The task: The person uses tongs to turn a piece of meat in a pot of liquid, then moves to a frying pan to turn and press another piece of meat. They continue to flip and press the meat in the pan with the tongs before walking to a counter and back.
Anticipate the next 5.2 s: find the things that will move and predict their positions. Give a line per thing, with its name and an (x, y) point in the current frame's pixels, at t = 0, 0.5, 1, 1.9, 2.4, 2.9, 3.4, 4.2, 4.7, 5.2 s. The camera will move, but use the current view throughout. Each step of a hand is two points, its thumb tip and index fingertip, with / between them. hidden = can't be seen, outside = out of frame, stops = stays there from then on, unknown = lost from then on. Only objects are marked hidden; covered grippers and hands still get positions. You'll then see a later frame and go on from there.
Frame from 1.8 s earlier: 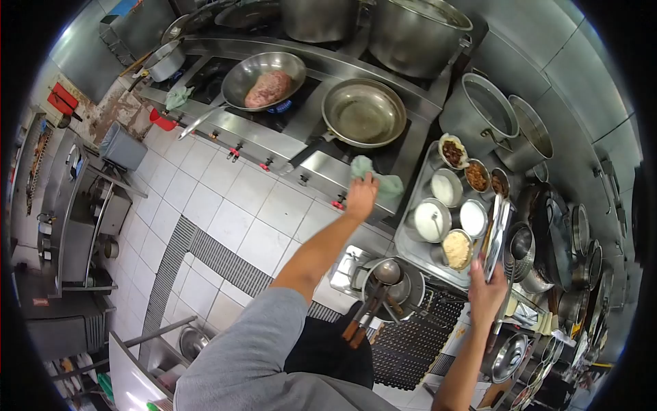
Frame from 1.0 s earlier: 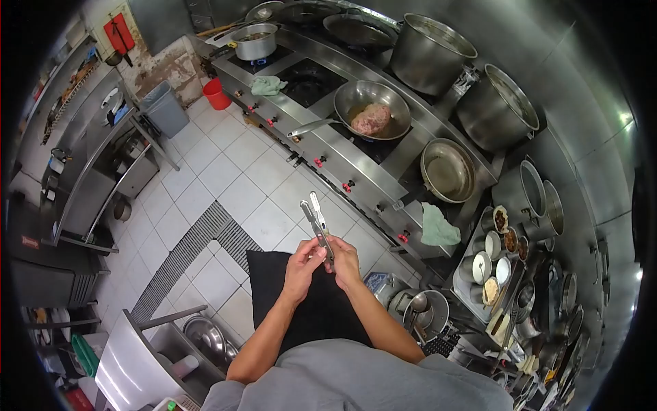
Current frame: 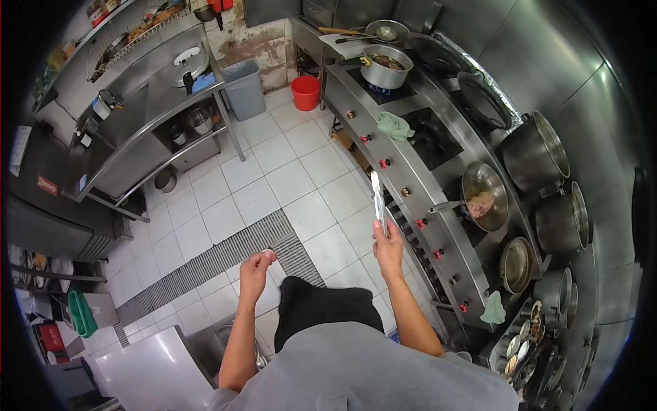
metal tongs: (380, 206) (390, 177) (376, 132) (382, 151) (391, 60) (391, 56) (392, 58) (386, 49) (388, 48) (392, 50)
left hand: (268, 252)/(273, 258) (236, 206)/(254, 220) (223, 228)/(224, 235) (266, 129)/(266, 132) (246, 137)/(245, 141) (256, 100)/(256, 105) (249, 108)/(249, 112) (261, 100)/(261, 104) (265, 99)/(265, 102) (270, 93)/(269, 97)
right hand: (376, 223)/(379, 221) (382, 187)/(395, 189) (371, 138)/(377, 145) (369, 148)/(377, 163) (387, 61)/(401, 67) (388, 56)/(398, 59) (396, 56)/(405, 62) (388, 49)/(399, 54) stops

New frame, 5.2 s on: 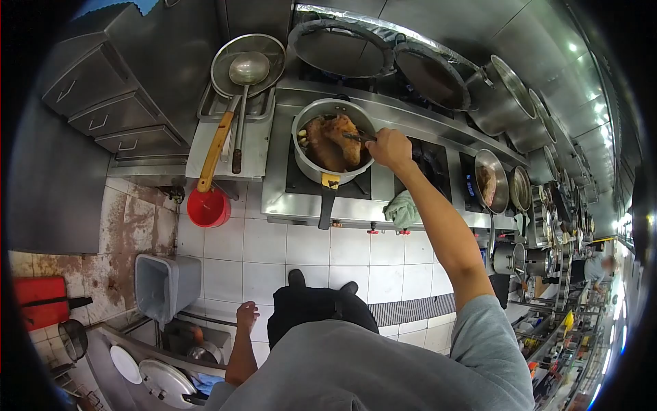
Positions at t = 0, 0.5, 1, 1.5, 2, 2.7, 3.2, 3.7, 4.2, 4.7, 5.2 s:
metal tongs: (359, 138) (347, 142) (353, 153) (366, 149) (359, 149) (387, 168) (403, 175) (391, 190) (461, 319) (461, 369) (489, 330)
browned sauce-coated piece of meat: (344, 139) (343, 151) (348, 158) (348, 155) (345, 155) (353, 151) stops
left hand: (253, 303)/(254, 302) (258, 306)/(259, 305) (260, 305)/(260, 305) (260, 299)/(261, 298) (261, 297)/(262, 296) (280, 278)/(279, 276) (356, 277)/(352, 271) (357, 289)/(356, 282) (402, 266)/(409, 251) (403, 212)/(403, 209) (413, 306)/(413, 295)
right hand: (368, 144)/(379, 139) (355, 148)/(361, 142) (357, 147)/(361, 150) (368, 147)/(374, 148) (363, 150)/(374, 156) (387, 195)/(400, 184) (400, 200)/(411, 185) (394, 211)/(404, 195) (454, 329)/(458, 330) (451, 374)/(448, 376) (482, 340)/(485, 338)

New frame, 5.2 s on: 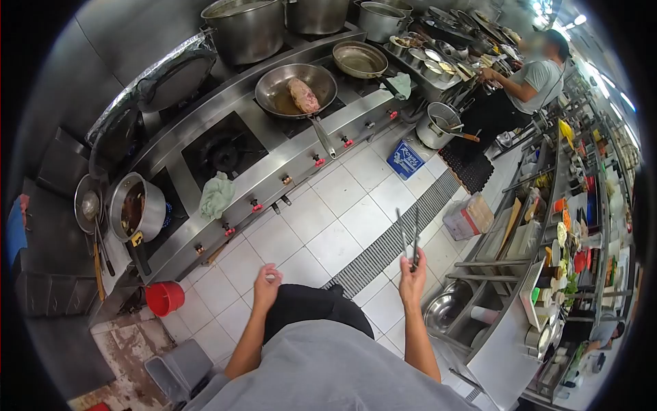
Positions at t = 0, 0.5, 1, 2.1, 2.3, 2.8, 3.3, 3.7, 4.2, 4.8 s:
metal tongs: (410, 238) (321, 209) (305, 204) (308, 105) (309, 106) (309, 103) (299, 96) (307, 101) (321, 93) (351, 107)
left hand: (281, 277)/(274, 266) (314, 232)/(318, 222) (307, 227)/(315, 219) (333, 172)/(332, 173) (335, 152)/(333, 159) (336, 147)/(341, 155) (338, 146)/(343, 154) (336, 153)/(342, 161) (256, 292)/(259, 289) (256, 345)/(256, 344)
right hand: (403, 259)/(416, 249) (326, 235)/(339, 215) (320, 216)/(313, 218) (309, 110)/(315, 110) (307, 112)/(313, 111) (311, 104)/(325, 102) (306, 98)/(309, 102) (308, 98)/(311, 101) (329, 100)/(333, 111) (360, 115)/(349, 125)

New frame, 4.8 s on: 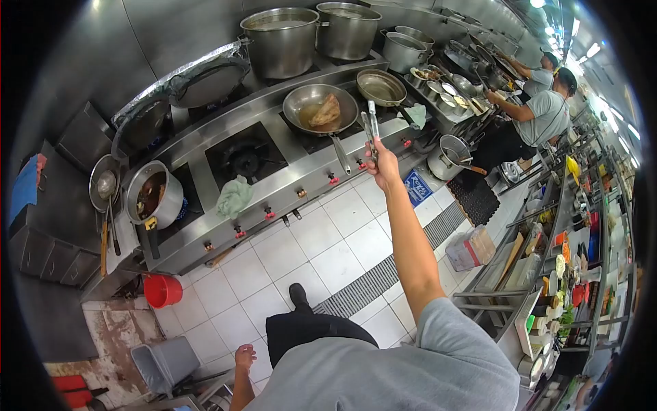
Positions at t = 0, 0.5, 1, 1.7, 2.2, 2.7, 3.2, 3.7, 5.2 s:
metal tongs: (371, 129) (437, 291) (458, 294) (439, 274) (449, 237) (431, 216) (429, 201) (439, 197) (408, 140)
left hand: (250, 346)/(251, 345) (278, 364)/(276, 364) (285, 327)/(281, 326) (263, 340)/(261, 336) (308, 322)/(304, 322) (330, 368)/(327, 369) (315, 345)/(313, 346) (303, 348)/(302, 348) (324, 345)/(325, 346)
right hand: (378, 138)/(367, 145) (441, 297)/(431, 298) (458, 301)/(448, 301) (442, 282)/(432, 283) (451, 247)/(446, 253) (436, 229)/(433, 230) (434, 215)/(435, 213) (442, 212)/(448, 208) (417, 151)/(422, 139)

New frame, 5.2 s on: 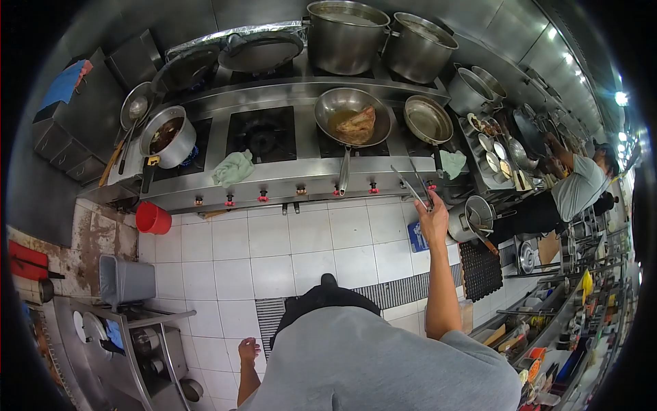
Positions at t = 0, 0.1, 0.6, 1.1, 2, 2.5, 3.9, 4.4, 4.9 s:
metal tongs: (415, 186) (414, 185) (418, 204) (422, 276) (422, 297) (422, 302) (443, 343) (445, 354) (453, 360)
left hand: (253, 337)/(254, 338) (253, 337)/(254, 338) (249, 333)/(248, 334) (246, 333)/(246, 333) (241, 330)/(240, 331) (236, 332)/(229, 317) (293, 277)/(288, 284) (393, 349)/(394, 342) (443, 372)/(441, 373)
right hand: (418, 202)/(432, 191) (417, 202)/(430, 192) (417, 221)/(431, 212) (417, 282)/(421, 289) (418, 304)/(424, 309) (417, 310)/(424, 316) (433, 357)/(439, 354) (435, 369)/(440, 362) (442, 378)/(450, 369)

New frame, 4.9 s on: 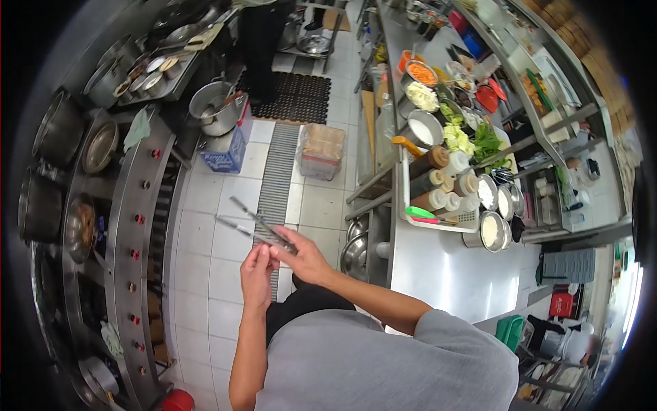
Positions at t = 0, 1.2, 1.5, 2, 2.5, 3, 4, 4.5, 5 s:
metal tongs: (257, 226) (276, 217) (284, 216) (264, 222) (177, 215) (76, 221) (75, 238) (77, 226) (78, 219)
pinkish seared piece of meat: (86, 224) (86, 224) (86, 224) (86, 224) (86, 224) (86, 224) (82, 241) stops
left hand: (264, 247)/(273, 244) (288, 236)/(292, 233) (296, 232)/(301, 234) (270, 233)/(278, 234) (193, 246)/(200, 240) (193, 328)/(195, 326) (254, 343)/(257, 340) (260, 335)/(261, 333) (245, 352)/(248, 350)
right hand: (276, 249)/(278, 227) (294, 222)/(292, 220) (302, 223)/(300, 217) (278, 246)/(273, 216) (192, 226)/(190, 203) (88, 218)/(79, 210) (72, 232)/(75, 227) (82, 229)/(85, 224) (87, 224)/(84, 218)

